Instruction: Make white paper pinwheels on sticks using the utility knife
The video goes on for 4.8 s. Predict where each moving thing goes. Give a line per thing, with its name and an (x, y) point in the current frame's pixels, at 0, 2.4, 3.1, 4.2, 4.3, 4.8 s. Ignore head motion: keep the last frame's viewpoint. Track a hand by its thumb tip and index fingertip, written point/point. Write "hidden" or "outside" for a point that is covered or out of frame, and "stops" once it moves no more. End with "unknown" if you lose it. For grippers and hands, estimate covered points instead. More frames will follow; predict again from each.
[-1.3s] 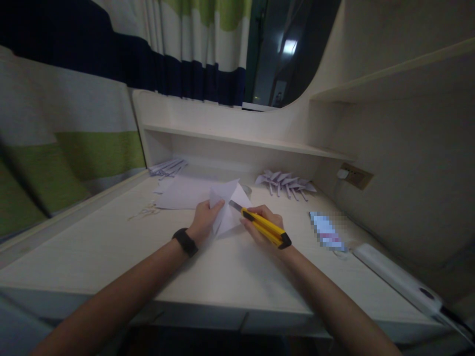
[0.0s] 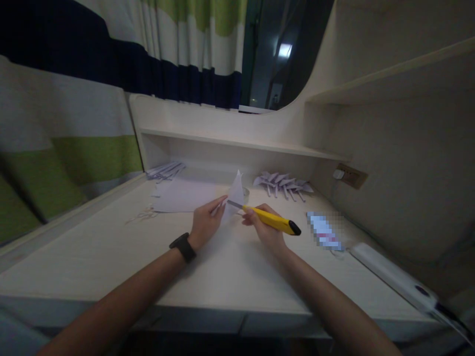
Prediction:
white paper pinwheel sheet: (233, 200) hidden (229, 235) stops
right hand: (249, 211)/(249, 214) (273, 216)/(266, 212) (251, 224)/(244, 219) (238, 236)/(232, 230) stops

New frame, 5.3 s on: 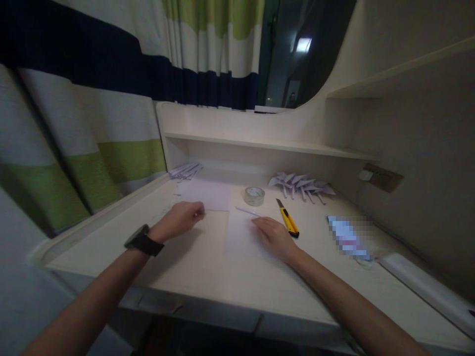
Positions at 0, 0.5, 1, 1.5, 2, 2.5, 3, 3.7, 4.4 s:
white paper pinwheel sheet: (245, 233) (245, 233) (245, 233) (245, 233) (250, 231) (251, 233) (250, 232) (257, 234) (259, 229)
left hand: (200, 214)/(200, 218) (263, 220)/(259, 218) (262, 216)/(257, 228) (263, 217)/(260, 225) (268, 250)/(266, 247) (269, 254)/(265, 238) (271, 251)/(269, 233) (266, 226)/(267, 229) (261, 220)/(262, 227)
right hand: (256, 230)/(249, 224) (262, 223)/(258, 219) (265, 222)/(259, 220) (267, 218)/(262, 221) (275, 223)/(278, 224) (277, 219)/(279, 221) (278, 216)/(279, 217) (273, 213)/(273, 215) (269, 223)/(264, 223)

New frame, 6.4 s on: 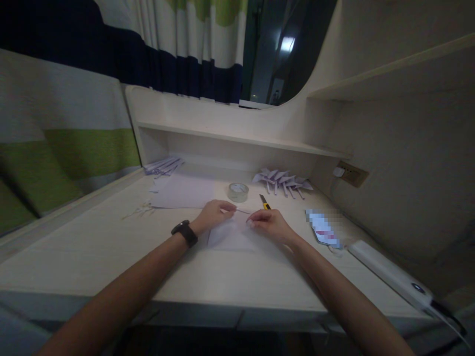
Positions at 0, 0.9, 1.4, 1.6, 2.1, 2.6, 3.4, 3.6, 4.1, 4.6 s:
left hand: (235, 214)/(237, 212) (240, 229)/(248, 218) (236, 216)/(241, 219) (230, 222)/(237, 227) (232, 230)/(239, 227) (234, 233)/(235, 224) (234, 236)/(235, 225) (234, 235)/(236, 225) (236, 233)/(234, 211) (237, 232)/(233, 213)
right hand: (249, 225)/(249, 223) (248, 239)/(245, 236) (250, 243)/(247, 239) (250, 243)/(246, 239) (243, 241)/(241, 237) (241, 240)/(239, 236) (241, 240)/(240, 236) (241, 239)/(239, 232) (240, 237)/(240, 228) (240, 238)/(240, 226)

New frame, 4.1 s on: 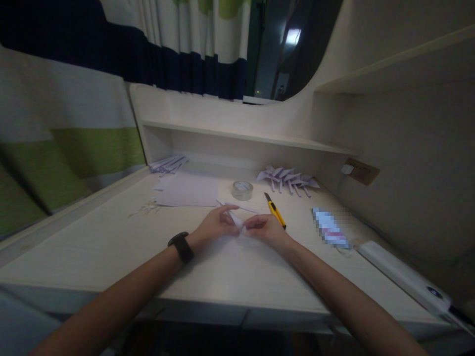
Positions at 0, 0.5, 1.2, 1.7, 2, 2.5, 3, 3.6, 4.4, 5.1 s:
white paper pinwheel sheet: (238, 228) (238, 227) (239, 228) (240, 227) (240, 225) (243, 223) (239, 215) (230, 219) (235, 222) (233, 228)
left hand: (240, 232)/(239, 209) (242, 230)/(237, 211) (243, 232)/(239, 213) (243, 232)/(240, 208) (239, 228)/(239, 208) (240, 227)/(241, 212) (229, 203)/(230, 203) (230, 212)/(218, 195) (227, 206)/(217, 189) (238, 207)/(244, 207)
right hand: (245, 236)/(244, 226) (245, 237)/(244, 225) (243, 237)/(243, 226) (242, 231)/(245, 223) (251, 215)/(252, 212) (245, 222)/(250, 205) (251, 214)/(259, 198) (250, 245)/(244, 221) (245, 242)/(241, 236) (246, 244)/(242, 240)

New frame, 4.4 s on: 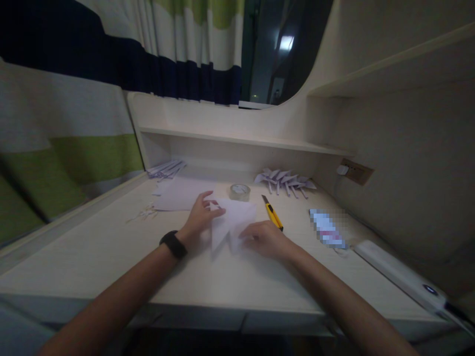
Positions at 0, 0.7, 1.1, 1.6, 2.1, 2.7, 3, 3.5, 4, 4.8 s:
white paper pinwheel sheet: (232, 225) (230, 232) (230, 228) (231, 228) (231, 228) (239, 224) stops
left hand: (224, 209)/(214, 193) (235, 210)/(241, 210) (228, 212)/(234, 209) (228, 210)/(232, 208) (230, 211)/(234, 208) (230, 220)/(238, 218) (234, 224)/(241, 222) (237, 226)/(239, 213) (238, 228)/(240, 215) (239, 227)/(241, 216)
right hand: (243, 245)/(238, 239) (244, 247)/(240, 243) (244, 244)/(242, 238) (244, 244)/(242, 240) (244, 244)/(243, 243) (246, 236)/(241, 234) (248, 233)/(242, 230) (244, 236)/(240, 231) (244, 235)/(240, 232) (241, 237)/(240, 228)

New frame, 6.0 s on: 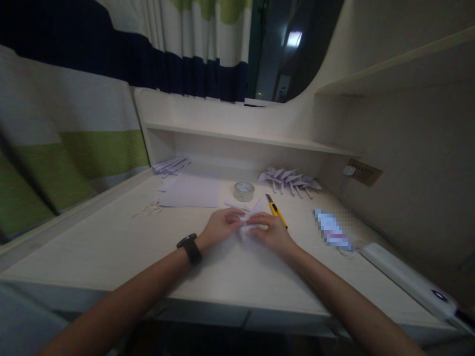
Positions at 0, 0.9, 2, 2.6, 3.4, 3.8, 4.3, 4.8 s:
white paper pinwheel sheet: (244, 222) (246, 219) (244, 221) (245, 221) (243, 212) (241, 213) (241, 218) (246, 212)
left hand: (243, 223)/(245, 215) (243, 220)/(243, 211) (244, 222)/(243, 215) (245, 220)/(244, 215) (240, 212)/(242, 205) (242, 218)/(242, 206) (245, 215)/(248, 212) (246, 208)/(248, 210)
right hand: (247, 232)/(245, 224) (247, 230)/(246, 221) (246, 231)/(247, 220) (248, 227)/(249, 221) (250, 221)/(253, 217) (250, 222)/(252, 209) (253, 225)/(245, 219) (253, 229)/(258, 229)

